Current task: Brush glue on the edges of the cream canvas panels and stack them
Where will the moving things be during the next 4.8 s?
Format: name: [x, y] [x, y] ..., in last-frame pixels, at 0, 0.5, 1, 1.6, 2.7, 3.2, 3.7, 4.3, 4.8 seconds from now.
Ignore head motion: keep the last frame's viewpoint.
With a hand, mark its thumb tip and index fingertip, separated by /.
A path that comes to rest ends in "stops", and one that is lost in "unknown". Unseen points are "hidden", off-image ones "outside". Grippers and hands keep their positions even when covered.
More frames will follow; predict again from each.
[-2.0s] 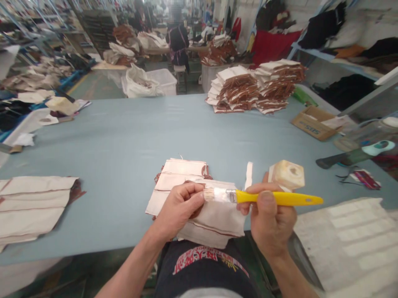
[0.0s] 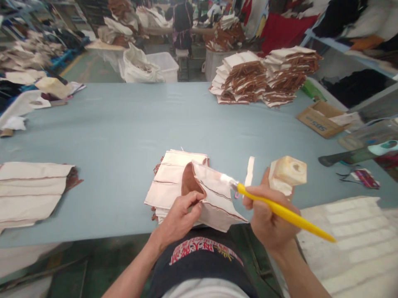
yellow-handled glue brush: [271, 204] [247, 235] [248, 201] [328, 207] [247, 184] [248, 159] [258, 237] [266, 191] [268, 190]
cream canvas panel with brown lining: [213, 197] [210, 196] [208, 211] [227, 219] [226, 216] [226, 192] [214, 188] [214, 188] [212, 189]
left hand: [201, 203]/[206, 209] [206, 208]/[211, 219] [197, 212]/[207, 215] [208, 198]/[210, 197] [220, 200]/[222, 191] [210, 211]/[213, 219] [210, 206]/[209, 219] [207, 200]/[213, 210] [211, 199]/[207, 215]
right hand: [251, 196]/[243, 190] [240, 221]/[227, 220] [252, 185]/[240, 196] [308, 193]/[281, 203] [243, 182]/[234, 176] [245, 154]/[236, 155] [246, 230]/[234, 224] [268, 181]/[250, 188] [268, 177]/[255, 191]

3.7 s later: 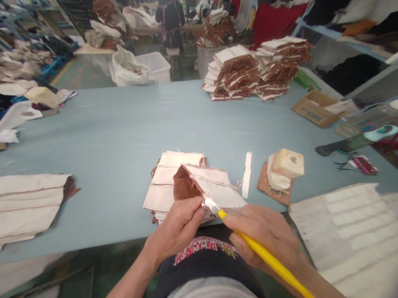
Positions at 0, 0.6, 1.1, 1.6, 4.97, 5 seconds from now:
yellow-handled glue brush: [249, 239] [258, 190] [261, 188] [257, 190] [148, 174] [151, 173]
cream canvas panel with brown lining: [210, 189] [210, 189] [208, 190] [216, 201] [38, 203] [38, 203]
left hand: [205, 208]/[205, 221] [202, 202]/[208, 212] [206, 201]/[203, 217] [209, 202]/[201, 212] [43, 217]/[57, 202] [54, 214]/[66, 200]
right hand: [237, 233]/[225, 227] [259, 180]/[243, 187] [260, 176]/[249, 189] [261, 181]/[243, 188] [141, 165]/[148, 174] [145, 165]/[152, 173]

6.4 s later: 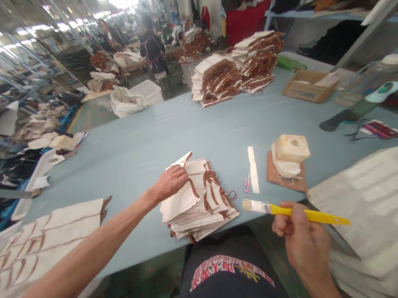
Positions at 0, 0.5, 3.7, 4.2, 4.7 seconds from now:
yellow-handled glue brush: [294, 213] [223, 190] [306, 175] [304, 172] [299, 166]
cream canvas panel with brown lining: [179, 189] [144, 236] hidden [216, 176] [176, 203]
left hand: [188, 179]/[187, 183] [157, 199]/[160, 202] unknown
right hand: [295, 203]/[279, 205] [210, 186]/[203, 175] [304, 172]/[304, 171] unknown

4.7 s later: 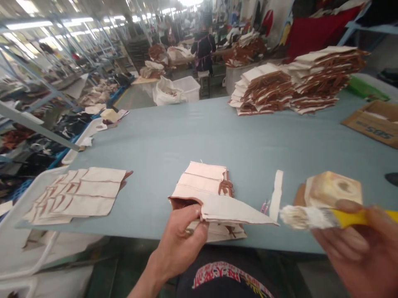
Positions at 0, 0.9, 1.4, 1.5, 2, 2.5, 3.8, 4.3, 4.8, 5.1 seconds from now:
yellow-handled glue brush: [358, 218] [260, 218] [274, 213] [276, 210] [291, 211] [299, 201] [275, 212] [241, 204] [243, 176] [249, 169]
cream canvas panel with brown lining: [221, 210] [213, 209] [217, 205] [216, 205] [218, 208] [216, 206] [215, 205] [205, 207] [210, 205] [211, 201]
left hand: [201, 218]/[209, 229] [211, 227]/[211, 247] [212, 223]/[215, 243] [212, 223]/[214, 244] [205, 223]/[204, 246] [198, 196]/[195, 197] [203, 191]/[202, 193] [201, 188]/[202, 189] [203, 193]/[205, 193] [194, 211]/[202, 205]
right hand: [360, 203]/[330, 211] [263, 199]/[256, 213] [278, 193]/[265, 206] [278, 193]/[266, 207] [289, 189]/[280, 204] [310, 187]/[278, 196] [264, 208]/[250, 193] [231, 202]/[222, 193] [236, 175]/[233, 166] [242, 167]/[237, 161]

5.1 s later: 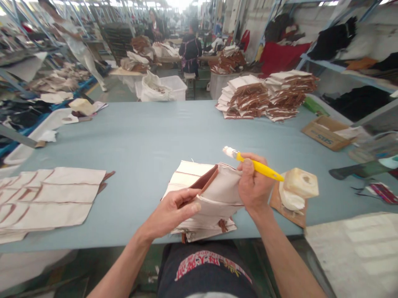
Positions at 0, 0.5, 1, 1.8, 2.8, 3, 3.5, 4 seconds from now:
yellow-handled glue brush: [252, 164] [277, 183] [248, 208] [242, 193] [253, 197] [253, 195] [233, 179] [224, 170]
cream canvas panel with brown lining: [218, 195] [212, 205] [212, 203] [208, 198] [208, 223] [206, 224] [206, 217] [198, 209]
left hand: [203, 205]/[208, 200] [195, 211]/[203, 217] [197, 219]/[206, 227] [195, 211]/[207, 211] [207, 197]/[208, 198] [205, 196]/[204, 198] [207, 192]/[208, 192] [200, 185]/[205, 183]
right hand: [247, 161]/[240, 157] [277, 173]/[260, 180] [251, 195]/[240, 204] [243, 178]/[237, 189] [247, 193]/[235, 192] [246, 193]/[233, 190] [227, 177]/[222, 169] [222, 168]/[214, 162]

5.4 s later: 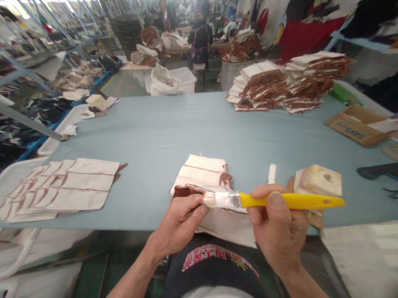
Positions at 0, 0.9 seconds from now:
yellow-handled glue brush: [271, 200] [257, 185]
left hand: [209, 205]/[215, 217] [217, 199]/[205, 213]
right hand: [268, 192]/[246, 200] [249, 179]/[240, 174]

